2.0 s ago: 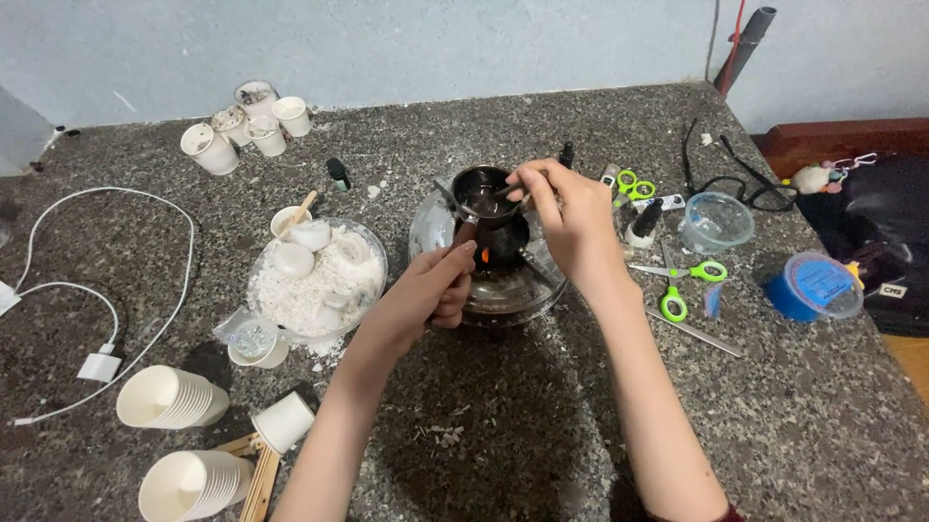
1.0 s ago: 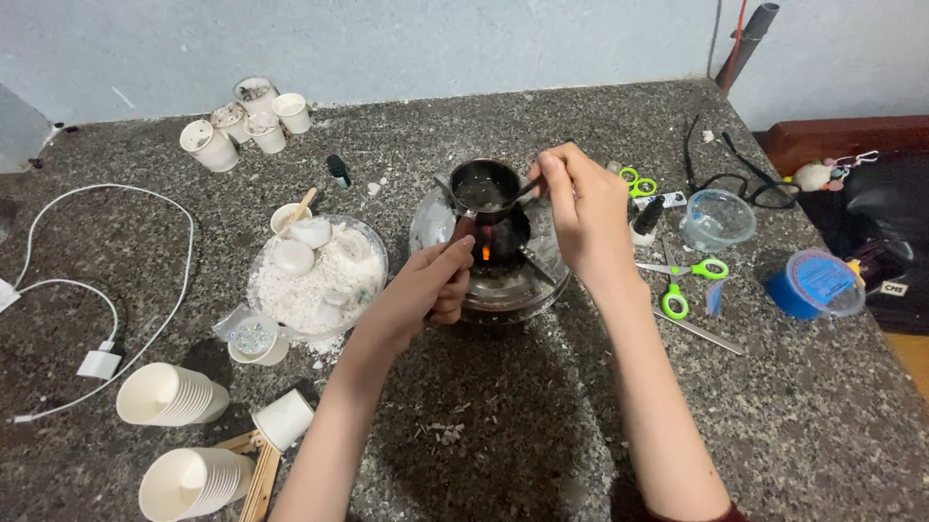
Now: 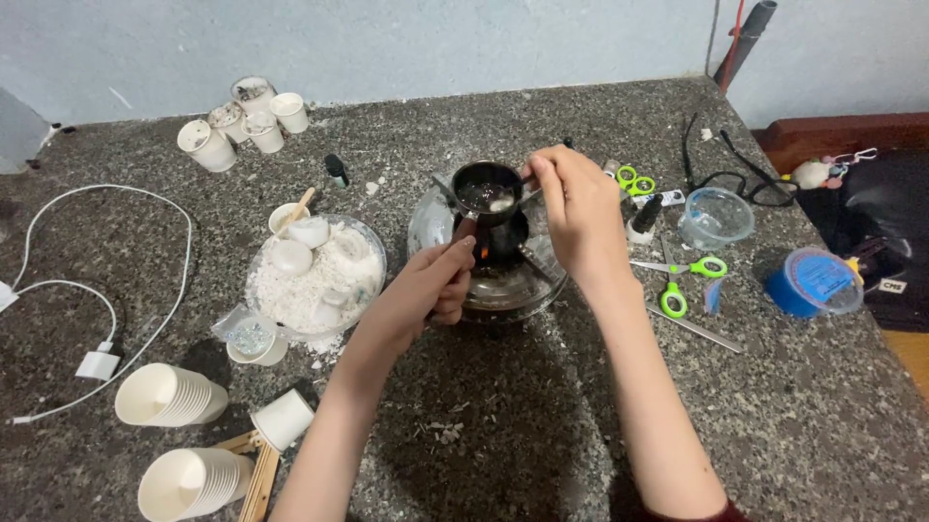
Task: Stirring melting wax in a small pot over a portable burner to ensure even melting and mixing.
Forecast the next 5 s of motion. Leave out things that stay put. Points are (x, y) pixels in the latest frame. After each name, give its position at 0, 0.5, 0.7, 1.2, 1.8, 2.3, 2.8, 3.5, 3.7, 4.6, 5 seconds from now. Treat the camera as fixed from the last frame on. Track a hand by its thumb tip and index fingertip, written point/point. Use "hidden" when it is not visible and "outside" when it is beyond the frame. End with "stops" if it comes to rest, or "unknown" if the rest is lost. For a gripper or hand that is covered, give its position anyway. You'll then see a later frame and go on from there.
small metal spoon with dark handle: (524, 181) (513, 180) (527, 184) (519, 182) (513, 182) (497, 184) (513, 192) (503, 191) (519, 182) (508, 190) (525, 185)
right hand: (539, 157)/(527, 175) (527, 162)/(513, 179) (545, 155)/(529, 176) (535, 158)/(524, 176) (528, 160)/(517, 179) (510, 166)/(500, 186) (527, 164)/(516, 188) (520, 164)/(508, 186) (532, 160)/(524, 176) (525, 166)/(511, 189) (541, 155)/(532, 177)

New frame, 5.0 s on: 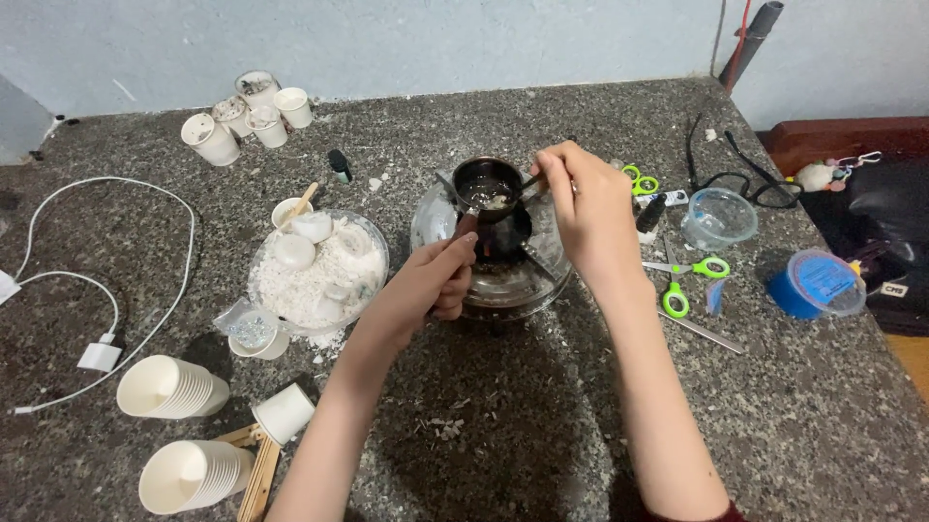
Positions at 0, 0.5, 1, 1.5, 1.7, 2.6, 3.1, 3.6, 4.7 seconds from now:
small metal spoon with dark handle: (530, 183) (515, 179) (505, 182) (513, 190) (504, 184) (523, 186) (525, 181) (515, 183) (530, 178)
right hand: (547, 153)/(537, 175) (526, 163)/(517, 181) (520, 161)/(508, 178) (527, 164)/(514, 189) (515, 164)/(504, 182) (538, 159)/(531, 182) (537, 161)/(529, 177) (530, 162)/(520, 179) (545, 156)/(532, 174)

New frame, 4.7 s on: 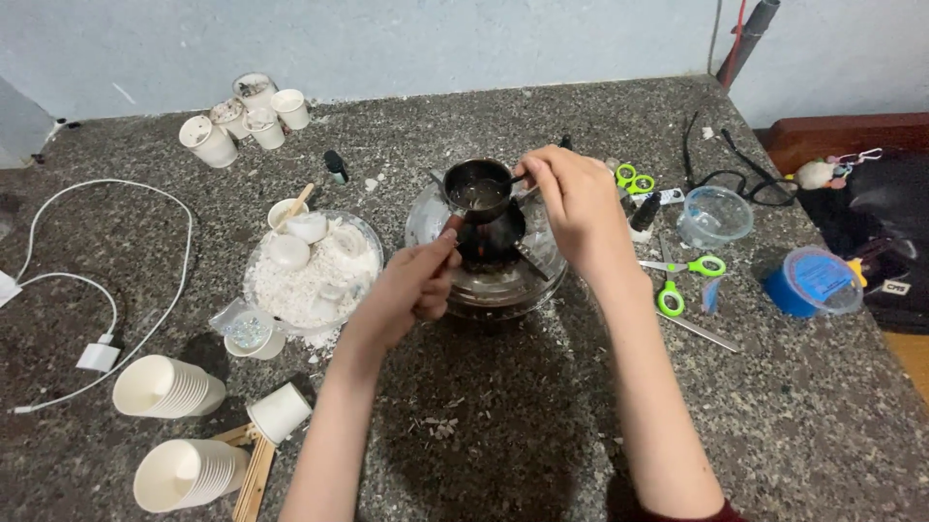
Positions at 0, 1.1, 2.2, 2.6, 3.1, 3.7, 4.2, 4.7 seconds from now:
small metal spoon with dark handle: (517, 178) (493, 186) (493, 189) (517, 174) (515, 179) (515, 176) (510, 186) (504, 182)
left hand: (449, 233)/(454, 271) (450, 232)/(436, 269) (454, 233)/(438, 269) (449, 232)/(435, 268) (452, 231)/(438, 269) (449, 229)/(435, 267) (449, 229)/(436, 267) (453, 231)/(442, 271)
right hand: (531, 156)/(519, 174) (509, 169)/(500, 176) (506, 167)/(501, 183) (543, 150)/(526, 169) (527, 156)/(518, 176) (537, 150)/(521, 170) (526, 160)/(518, 182) (517, 164)/(510, 181)

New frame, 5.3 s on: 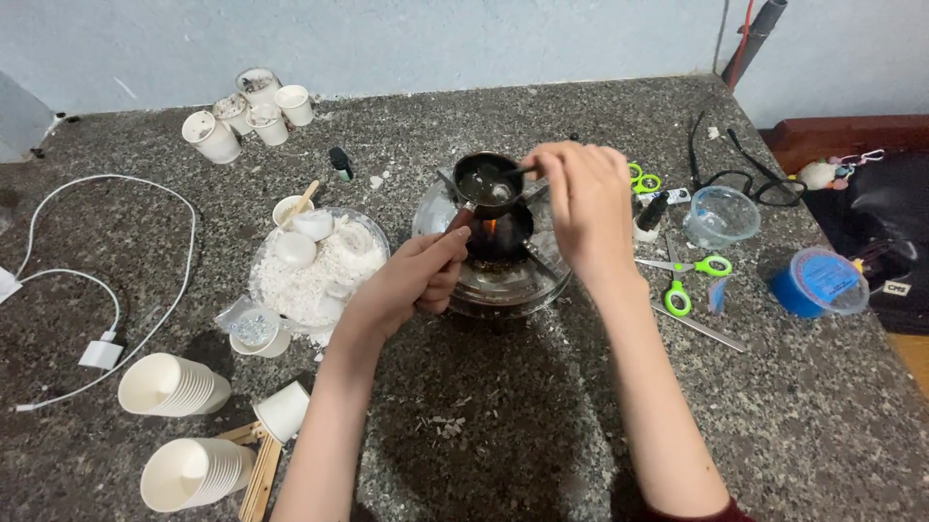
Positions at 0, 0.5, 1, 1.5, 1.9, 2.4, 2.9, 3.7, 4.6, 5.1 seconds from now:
right hand: (546, 152)/(529, 168) (548, 153)/(535, 172) (544, 154)/(532, 173) (546, 153)/(536, 169) (557, 145)/(542, 162) (547, 152)/(532, 170) (536, 157)/(524, 176) (541, 156)/(530, 181) (521, 167)/(520, 175) (546, 156)/(531, 170)

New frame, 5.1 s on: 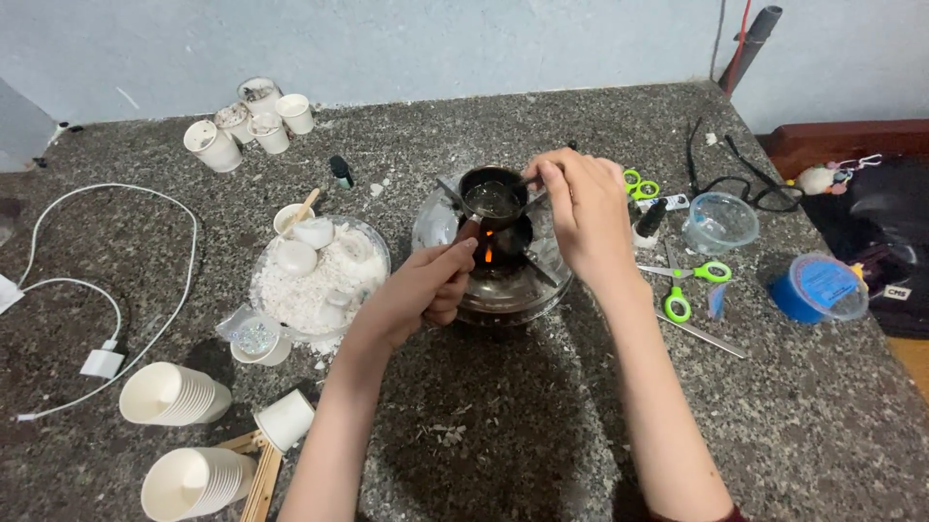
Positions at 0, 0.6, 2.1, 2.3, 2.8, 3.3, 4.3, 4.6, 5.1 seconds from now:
right hand: (545, 164)/(530, 179) (538, 169)/(525, 184) (560, 156)/(544, 177) (555, 158)/(535, 183) (558, 156)/(542, 177) (554, 160)/(539, 175) (574, 143)/(549, 162) (543, 159)/(521, 176) (571, 150)/(547, 176)

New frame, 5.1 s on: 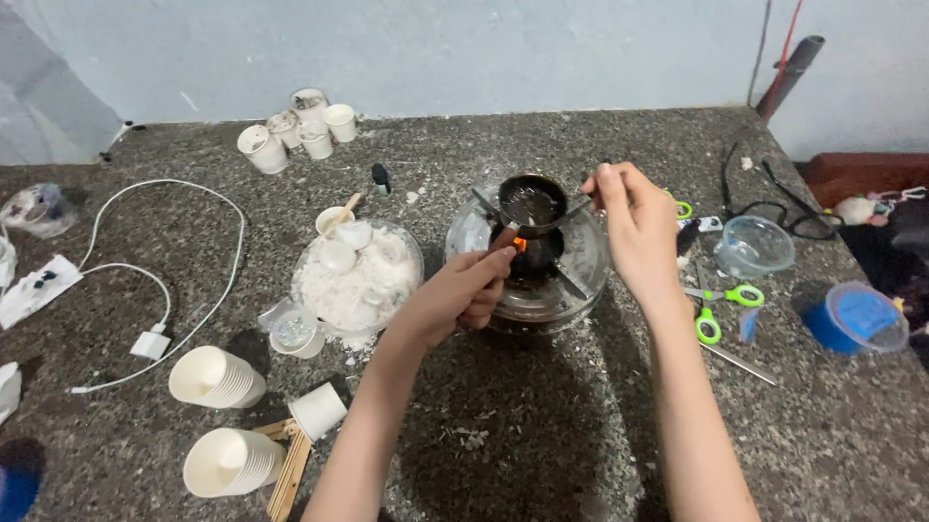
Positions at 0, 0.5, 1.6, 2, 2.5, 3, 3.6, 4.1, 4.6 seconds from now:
right hand: (609, 168)/(583, 191) (601, 173)/(580, 204) (606, 169)/(576, 189) (598, 170)/(573, 194) (622, 167)/(589, 186) (637, 166)/(603, 182) (635, 172)/(605, 190) (641, 161)/(601, 179) (634, 161)/(595, 188)

